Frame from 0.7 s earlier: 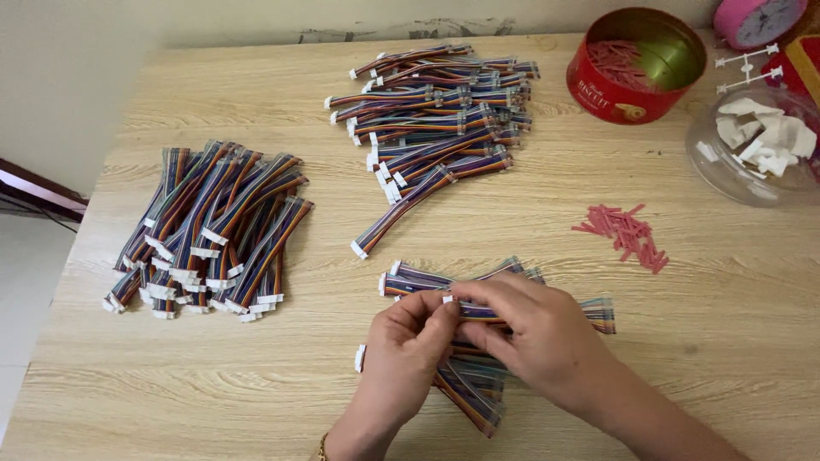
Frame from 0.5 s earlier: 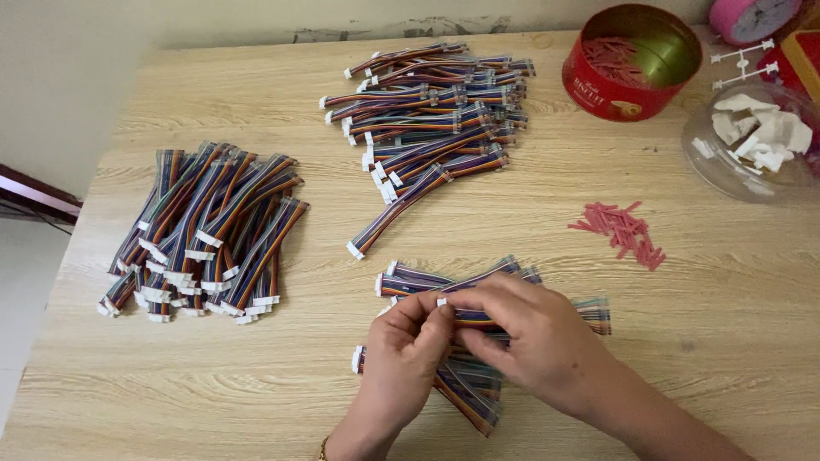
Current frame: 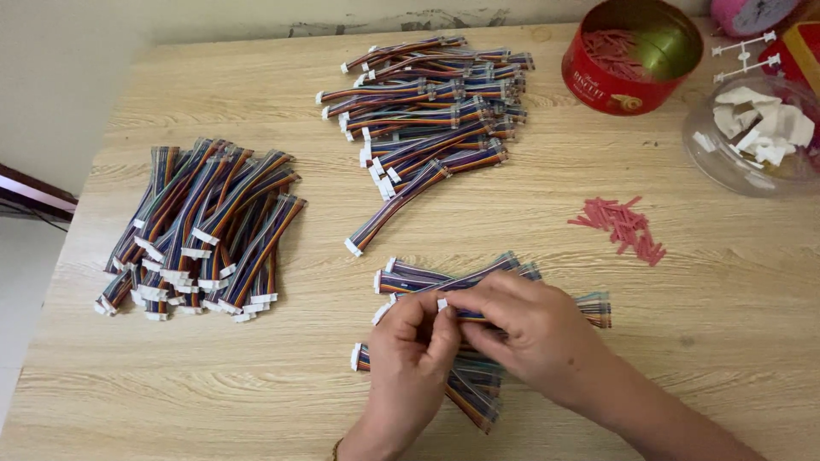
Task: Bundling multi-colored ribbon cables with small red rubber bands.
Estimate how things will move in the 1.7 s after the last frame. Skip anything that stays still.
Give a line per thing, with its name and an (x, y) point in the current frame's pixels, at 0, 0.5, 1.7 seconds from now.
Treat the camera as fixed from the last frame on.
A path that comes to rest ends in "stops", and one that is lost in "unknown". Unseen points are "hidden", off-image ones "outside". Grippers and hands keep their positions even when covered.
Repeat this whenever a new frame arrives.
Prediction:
multi-colored ribbon cable bunch: (523, 310) (540, 309) (538, 314)

